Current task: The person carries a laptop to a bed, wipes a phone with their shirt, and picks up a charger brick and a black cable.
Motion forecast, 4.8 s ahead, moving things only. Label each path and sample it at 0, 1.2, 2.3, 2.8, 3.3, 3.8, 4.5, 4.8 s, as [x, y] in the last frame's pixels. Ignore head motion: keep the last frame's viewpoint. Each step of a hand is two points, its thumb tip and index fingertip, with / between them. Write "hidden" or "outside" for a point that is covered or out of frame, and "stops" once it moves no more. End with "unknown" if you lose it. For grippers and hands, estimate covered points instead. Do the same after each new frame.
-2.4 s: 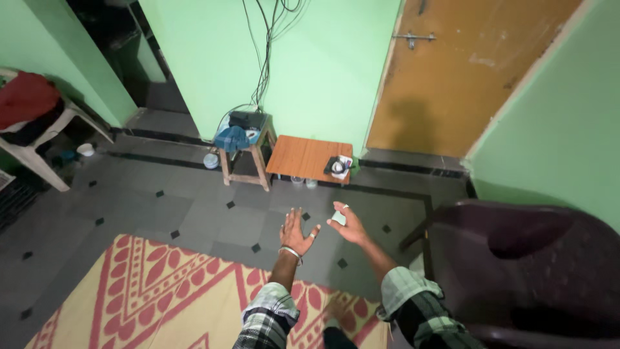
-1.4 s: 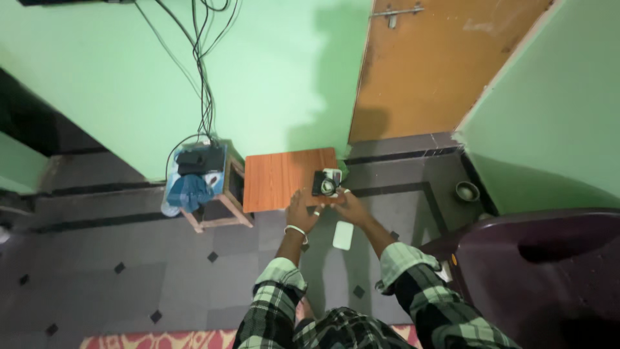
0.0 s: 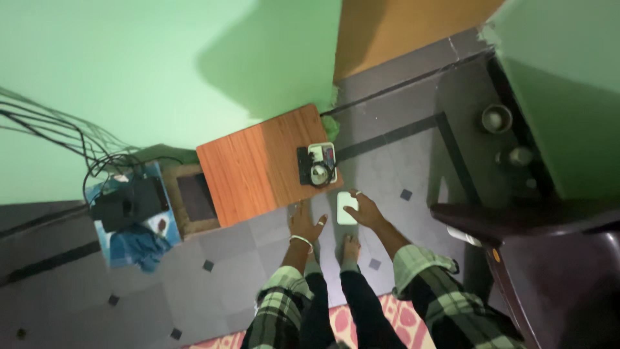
coiled black power cable: [320, 174] [330, 196] [322, 213] [327, 211] [358, 241] outside outside outside
left hand: [326, 217]/[303, 199] [323, 197]/[318, 188] [305, 203]/[308, 196] [295, 202]/[302, 191] [335, 236]/[344, 214] outside outside outside
right hand: [344, 208]/[350, 188] [338, 195]/[343, 182] [348, 206]/[341, 191] [354, 222]/[351, 195] [407, 247]/[423, 231] outside outside outside

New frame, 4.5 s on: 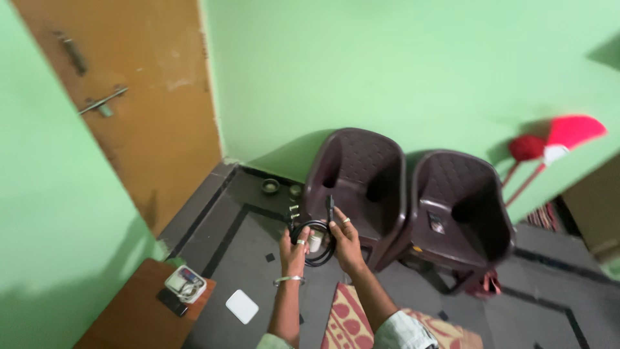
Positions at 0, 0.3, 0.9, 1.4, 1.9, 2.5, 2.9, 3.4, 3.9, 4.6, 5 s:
coiled black power cable: [314, 242] [395, 253] [511, 335] outside outside outside outside outside outside outside outside
left hand: [308, 227]/[306, 228] [392, 235]/[390, 229] [526, 312]/[522, 315] outside outside outside outside outside outside outside outside
right hand: [333, 221]/[333, 206] [418, 243]/[422, 228] [537, 343]/[557, 333] outside outside outside outside outside outside outside outside

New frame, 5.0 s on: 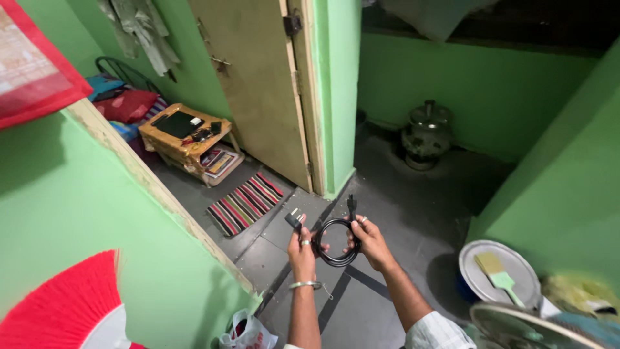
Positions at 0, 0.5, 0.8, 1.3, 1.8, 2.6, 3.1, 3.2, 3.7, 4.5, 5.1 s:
coiled black power cable: [336, 242] [321, 180] [323, 157] [297, 148] [227, 127] [163, 111] [140, 98] [138, 91] [135, 70] [140, 54] [157, 54]
left hand: [304, 228]/[305, 217] [305, 174]/[304, 168] [307, 152]/[304, 147] [281, 144]/[282, 142] [214, 126]/[215, 124] [151, 108]/[152, 108] [128, 96]/[129, 96] [126, 88]/[127, 87] [128, 63]/[131, 63] [131, 50]/[133, 49] [151, 50]/[153, 48]
right hand: [353, 221]/[345, 220] [336, 160]/[330, 164] [336, 141]/[328, 145] [307, 140]/[303, 138] [232, 114]/[229, 116] [167, 99]/[167, 103] [144, 86]/[145, 85] [143, 82]/[147, 80] [141, 60]/[142, 63] [146, 49]/[151, 50] [163, 52]/[165, 53]

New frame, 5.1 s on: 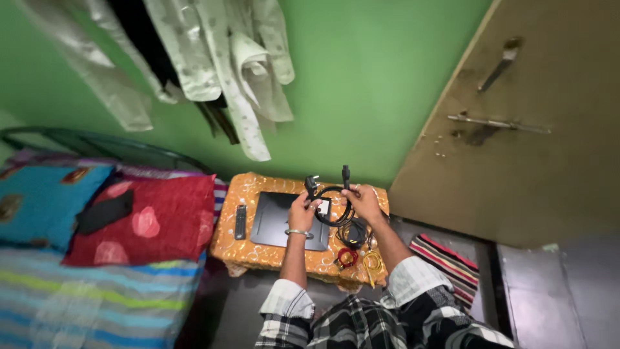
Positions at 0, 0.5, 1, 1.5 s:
left hand: [320, 203]/[313, 192] [327, 203]/[322, 192] [329, 208]/[326, 196] [329, 208]/[325, 197]

